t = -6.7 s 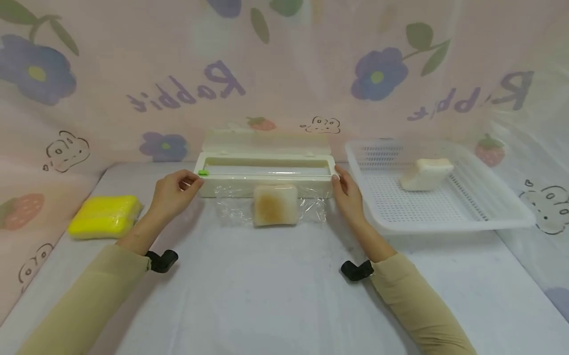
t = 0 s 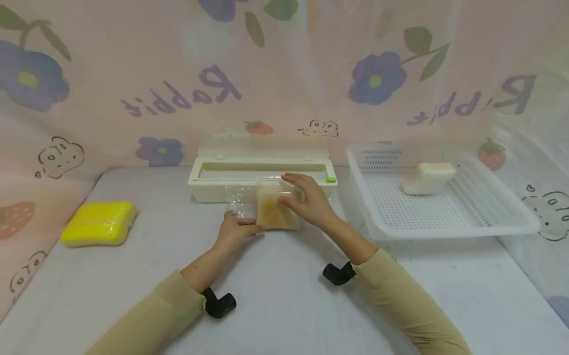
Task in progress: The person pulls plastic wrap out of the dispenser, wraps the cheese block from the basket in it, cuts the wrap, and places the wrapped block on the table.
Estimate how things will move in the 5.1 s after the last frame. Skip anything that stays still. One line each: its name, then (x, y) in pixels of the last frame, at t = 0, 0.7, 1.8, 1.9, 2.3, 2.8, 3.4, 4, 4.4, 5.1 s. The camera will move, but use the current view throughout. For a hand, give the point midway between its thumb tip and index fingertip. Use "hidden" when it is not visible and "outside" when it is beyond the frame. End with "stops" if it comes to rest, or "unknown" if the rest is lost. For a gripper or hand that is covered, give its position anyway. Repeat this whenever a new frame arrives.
white speckled toast-like cheese block: (278, 206) (269, 214) (275, 247) stops
clear plastic wrap sheet: (271, 204) (264, 210) (277, 251) (276, 251) (275, 251) (274, 251) (275, 252) (274, 252) stops
left hand: (254, 222) (252, 221) (260, 214) (260, 215) (265, 211) (266, 204) (264, 194) (266, 207) (264, 220) (265, 226)
right hand: (282, 189) (274, 202) (289, 230) (291, 232) (291, 218) (290, 211) (290, 209) (290, 211) (291, 217) (289, 226)

